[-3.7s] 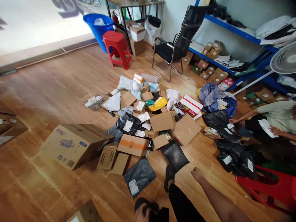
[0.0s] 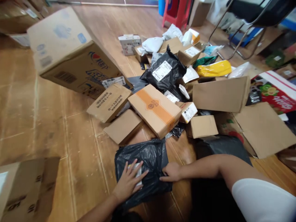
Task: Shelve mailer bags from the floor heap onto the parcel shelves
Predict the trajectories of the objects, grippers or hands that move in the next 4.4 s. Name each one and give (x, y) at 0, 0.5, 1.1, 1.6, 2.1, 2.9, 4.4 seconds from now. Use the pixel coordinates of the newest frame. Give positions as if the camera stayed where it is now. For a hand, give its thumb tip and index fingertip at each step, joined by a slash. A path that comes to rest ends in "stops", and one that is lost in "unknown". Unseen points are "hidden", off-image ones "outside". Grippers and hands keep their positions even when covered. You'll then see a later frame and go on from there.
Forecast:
dark grey mailer bag: (141, 171) (145, 164) (139, 167) stops
small glossy black mailer bag: (177, 130) (175, 132) (179, 153) (166, 187) (176, 164) (165, 169) (134, 175)
small light grey mailer bag: (168, 135) (168, 135) (167, 148) (165, 163) (156, 174) (149, 180) (132, 161)
left hand: (139, 179)/(143, 168) (135, 183)/(149, 169) (158, 172)/(157, 157) (148, 158)/(161, 164) (154, 173)/(161, 168) (146, 181)/(151, 169) (126, 180)/(124, 176)
right hand: (161, 178)/(169, 175) (178, 122)/(178, 124) (185, 151)/(182, 154) (174, 190)/(167, 185) (185, 171)/(178, 165) (174, 163)/(167, 164) (145, 179)/(136, 179)

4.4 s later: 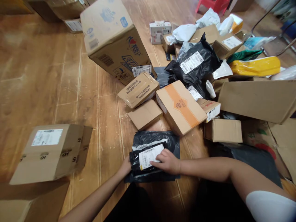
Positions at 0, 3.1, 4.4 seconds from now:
small glossy black mailer bag: (148, 158) (157, 169) (160, 144)
small light grey mailer bag: (146, 146) (145, 170) (142, 176)
white mailer bag with green print: (210, 88) (157, 153) (152, 156)
left hand: (141, 160)/(140, 156) (148, 152)/(148, 150) (149, 154)/(149, 149)
right hand: (158, 164)/(151, 162) (157, 158)/(159, 138) (160, 149)/(160, 144)

